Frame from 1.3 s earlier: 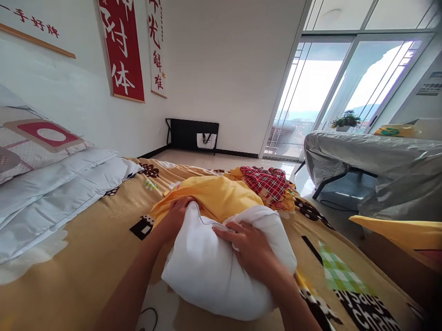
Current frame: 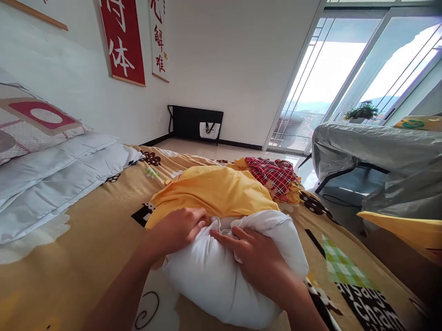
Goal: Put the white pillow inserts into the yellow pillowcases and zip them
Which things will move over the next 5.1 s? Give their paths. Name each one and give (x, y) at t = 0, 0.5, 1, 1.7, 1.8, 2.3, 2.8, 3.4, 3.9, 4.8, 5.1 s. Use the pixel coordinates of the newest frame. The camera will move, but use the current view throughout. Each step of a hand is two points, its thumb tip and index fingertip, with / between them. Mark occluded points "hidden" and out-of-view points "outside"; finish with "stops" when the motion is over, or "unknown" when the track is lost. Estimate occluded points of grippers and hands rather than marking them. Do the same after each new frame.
white pillow insert: (231, 271) (232, 270) (239, 269) (236, 266) (236, 266) (253, 244) (256, 244) (259, 242) (275, 240) (270, 241) (255, 245)
yellow pillowcase with carrot print: (213, 191) (214, 191) (218, 193) (215, 195) (214, 194) (223, 185) (222, 184) (222, 183) (225, 191) (229, 185) (225, 188)
left hand: (204, 225)/(207, 229) (204, 220)/(203, 225) (211, 231)/(215, 236) (210, 237)/(216, 231) (213, 235)/(221, 232) (200, 218)/(199, 225) (208, 218)/(215, 207) (212, 215)/(218, 207) (271, 273)/(265, 232) (232, 220)/(237, 218) (225, 217)/(223, 204)
right hand: (246, 252)/(212, 232) (240, 251)/(211, 235) (238, 240)/(215, 232) (243, 240)/(219, 215) (240, 237)/(219, 218) (266, 205)/(260, 202) (264, 204)/(258, 202) (267, 203)/(262, 201) (276, 201)/(270, 199) (276, 202)/(270, 200) (258, 210)/(250, 206)

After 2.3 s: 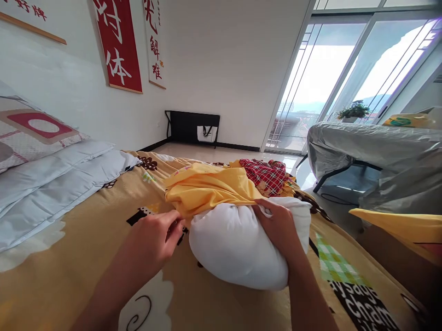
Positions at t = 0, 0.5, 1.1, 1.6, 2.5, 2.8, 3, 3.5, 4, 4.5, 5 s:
white pillow insert: (242, 244) (244, 243) (246, 241) (261, 239) (255, 239) (242, 244) (240, 247) (241, 245) (255, 235) (239, 239) (228, 234)
yellow pillowcase with carrot print: (211, 187) (212, 186) (211, 185) (216, 193) (216, 187) (212, 190) (211, 191) (210, 192) (222, 183) (213, 187) (203, 184)
left hand: (187, 219)/(187, 226) (198, 219)/(206, 209) (201, 217)/(207, 209) (254, 270)/(250, 231) (217, 220)/(223, 218) (214, 218)/(212, 205) (203, 219)/(208, 215) (204, 216)/(208, 222) (210, 218)/(210, 209) (195, 213)/(199, 212) (183, 203)/(184, 210)
right hand: (253, 205)/(249, 203) (252, 204)/(247, 202) (254, 203)/(251, 201) (264, 201)/(259, 199) (262, 202)/(258, 200) (244, 210)/(238, 207) (238, 214)/(231, 211) (242, 210)/(236, 204) (273, 197)/(270, 194) (245, 205)/(242, 201) (200, 240)/(206, 212)

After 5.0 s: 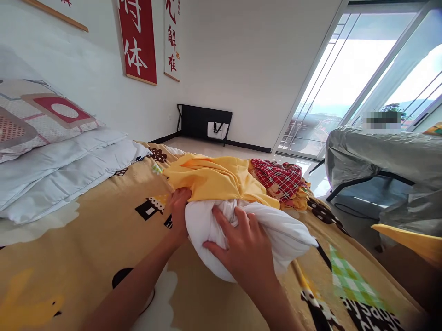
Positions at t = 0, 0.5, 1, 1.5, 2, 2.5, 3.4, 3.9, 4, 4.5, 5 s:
white pillow insert: (238, 234) (252, 240) (234, 230) (227, 230) (228, 240) (209, 247) (207, 269) (213, 265) (212, 261) (194, 234) (200, 253)
yellow pillowcase with carrot print: (214, 180) (222, 182) (208, 178) (204, 182) (197, 185) (190, 183) (191, 193) (193, 192) (193, 189) (180, 176) (184, 186)
left hand: (192, 198)/(193, 204) (227, 221)/(220, 229) (194, 201)/(196, 202) (184, 207)/(181, 216) (199, 206)/(206, 201) (196, 204)/(191, 208) (218, 221)/(210, 224) (206, 231)/(215, 229) (200, 225)/(211, 223) (180, 197)/(180, 202) (198, 214)/(202, 220)
right hand: (208, 237)/(216, 209) (248, 214)/(247, 209) (227, 218)/(230, 199) (201, 245)/(197, 223) (186, 280)/(179, 247) (223, 229)/(244, 195) (208, 232)/(210, 239) (222, 221)/(219, 224) (219, 225)/(219, 218) (209, 247)/(212, 212) (194, 253)/(193, 224)

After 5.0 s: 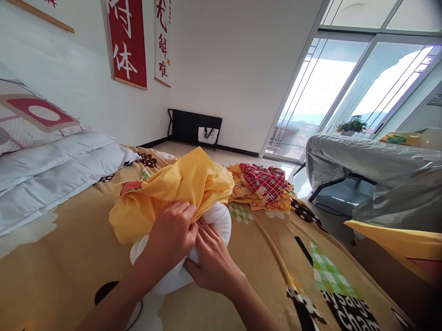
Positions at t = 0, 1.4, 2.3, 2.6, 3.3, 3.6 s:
white pillow insert: (190, 257) (224, 222) (211, 219) (205, 217) (157, 200) (141, 178)
yellow pillowcase with carrot print: (174, 191) (202, 185) (201, 175) (200, 171) (135, 148) (108, 139)
right hand: (184, 258)/(184, 229) (198, 240)/(196, 218) (209, 258)/(195, 250) (203, 235)/(205, 223) (148, 223)/(167, 186) (137, 186)/(144, 156)

